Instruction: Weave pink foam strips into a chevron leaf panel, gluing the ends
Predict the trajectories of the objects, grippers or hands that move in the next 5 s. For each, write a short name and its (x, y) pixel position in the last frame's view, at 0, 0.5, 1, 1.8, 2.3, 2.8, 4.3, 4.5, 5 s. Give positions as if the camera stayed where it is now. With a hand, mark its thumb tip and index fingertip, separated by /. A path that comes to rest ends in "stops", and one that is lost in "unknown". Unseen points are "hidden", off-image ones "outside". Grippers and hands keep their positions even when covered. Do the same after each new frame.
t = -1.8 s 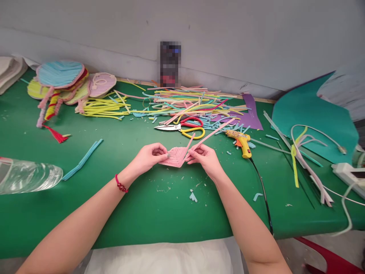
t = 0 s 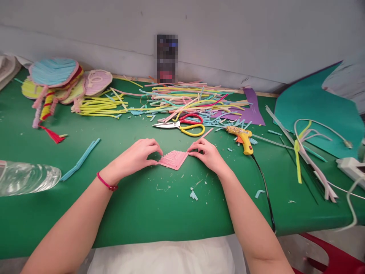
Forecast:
long bent pink strip: (190, 151) (189, 151) (190, 151) (190, 150) (190, 150) (192, 151) (194, 149) (196, 145) (193, 146)
left hand: (160, 163)/(162, 157) (156, 161)/(158, 161) (158, 159)/(159, 162) (158, 159)/(158, 163) (159, 157)/(157, 162) (158, 151)/(161, 154) (160, 151)/(160, 154) (158, 147)/(159, 146) (157, 143)/(157, 147)
right hand: (189, 152)/(187, 152) (189, 153)/(187, 152) (190, 153)/(187, 152) (190, 152)/(188, 152) (190, 153)/(188, 152) (192, 151)/(190, 152) (194, 150)/(190, 150) (200, 144)/(196, 144) (194, 128)/(184, 122)

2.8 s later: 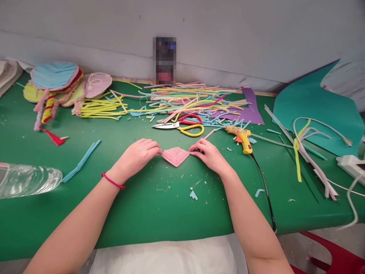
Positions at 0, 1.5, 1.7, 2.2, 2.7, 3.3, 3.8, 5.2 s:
pink chevron leaf panel: (176, 156) (175, 155) (174, 155) (174, 155) (174, 155) (177, 157) (177, 145) (188, 131)
long bent pink strip: (192, 151) (193, 150) (195, 146) (192, 147) (192, 147) (198, 148) (204, 135) (212, 132)
red and yellow scissors: (180, 126) (180, 126) (180, 126) (178, 125) (196, 121) (214, 131) (224, 131) (247, 131)
left hand: (157, 152)/(161, 155) (159, 152)/(160, 155) (157, 147)/(159, 146) (156, 144)/(156, 148) (157, 146)/(158, 147) (177, 153)/(175, 153) (177, 139)/(170, 139) (193, 136)/(192, 128)
right hand: (192, 151)/(189, 152) (193, 150)/(190, 151) (199, 144)/(195, 144) (193, 128)/(183, 123) (201, 132)/(203, 121) (208, 133)/(215, 136) (212, 132)/(217, 135) (220, 129)/(224, 131)

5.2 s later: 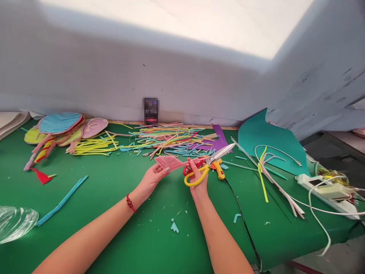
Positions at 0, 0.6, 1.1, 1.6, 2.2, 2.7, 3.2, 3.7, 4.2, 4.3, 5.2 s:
pink chevron leaf panel: (169, 163) (130, 146) (140, 149) (145, 153) (146, 153) (147, 153) (148, 154) (161, 168) (168, 180) (167, 180) (162, 180)
long bent pink strip: (188, 163) (155, 143) (164, 153) (169, 156) (170, 155) hidden hidden hidden hidden hidden hidden
red and yellow scissors: (208, 162) (183, 169) (175, 174) (175, 175) (175, 176) (178, 173) (180, 168) (186, 167) stops
left hand: (170, 167)/(171, 160) (143, 145)/(143, 143) (150, 151)/(151, 148) (155, 155)/(156, 153) (156, 155)/(156, 153) (156, 155)/(155, 152) (149, 148)/(155, 150) (163, 169)/(161, 164) (163, 173)/(164, 171) (159, 174)/(161, 175) (180, 147)/(181, 148)
right hand: (190, 161)/(195, 161) (179, 172)/(181, 174) (169, 180)/(176, 180) (168, 179)/(176, 180) (166, 180)/(177, 181) (168, 176)/(181, 179) (183, 175)/(185, 168) (193, 171)/(192, 167) (184, 171)/(181, 170) (185, 171)/(182, 169) (191, 166)/(189, 165)

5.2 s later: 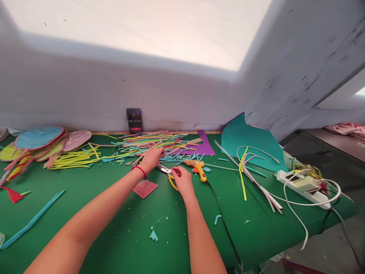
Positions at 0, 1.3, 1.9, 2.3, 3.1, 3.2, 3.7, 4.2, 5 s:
medium pink strip: hidden (150, 178) (141, 186) (144, 201) (143, 202) (143, 202) (143, 201) stops
left hand: (162, 154)/(163, 155) (134, 187)/(133, 189) (117, 191)/(125, 180) (136, 213)/(138, 194) (139, 215)/(140, 194) stops
right hand: (172, 171)/(170, 170) (161, 170)/(160, 175) (141, 188)/(145, 190) (148, 204)/(148, 211) (148, 205)/(148, 211) (148, 205)/(147, 211) (145, 203)/(144, 204) (143, 199)/(141, 199) (147, 192)/(147, 193)

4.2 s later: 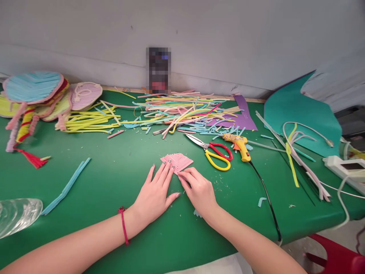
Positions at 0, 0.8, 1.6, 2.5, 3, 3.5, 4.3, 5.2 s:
pink chevron leaf panel: (178, 161) (178, 161) (178, 161) (178, 161) (178, 161) (178, 161) (179, 162) (173, 139)
medium pink strip: (177, 174) (177, 174) (185, 171) (183, 170) (184, 168) (184, 171) (179, 171) (179, 171)
yellow hot glue gun: (238, 144) (238, 144) (238, 144) (238, 144) (238, 141) (234, 140) (233, 134) (208, 145)
right hand: (182, 176)/(178, 175) (187, 168)/(184, 169) (199, 161)/(197, 160) (196, 162)/(193, 166) (233, 144)/(232, 146) (238, 143)/(242, 147) (225, 140)/(236, 141) (205, 157)/(216, 149)

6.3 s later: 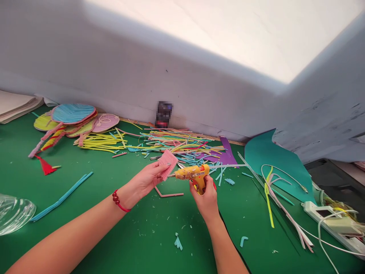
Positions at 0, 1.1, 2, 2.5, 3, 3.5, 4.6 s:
pink chevron leaf panel: (168, 164) (169, 165) (169, 166) (169, 166) (171, 167) (173, 168) (178, 173)
yellow hot glue gun: (195, 174) (202, 172) (200, 174) (202, 172) (208, 171) (211, 170) (212, 170)
left hand: (174, 165)/(170, 168) (176, 166)/(174, 169) (176, 166)/(172, 170) (176, 166)/(171, 173) (178, 167)/(175, 170) (178, 169)/(177, 171) (183, 177)/(184, 174)
right hand: (191, 182)/(199, 177) (196, 180)/(204, 176) (195, 181)/(203, 177) (197, 180)/(205, 176) (200, 178)/(209, 176) (203, 177)/(212, 176) (204, 177)/(213, 176)

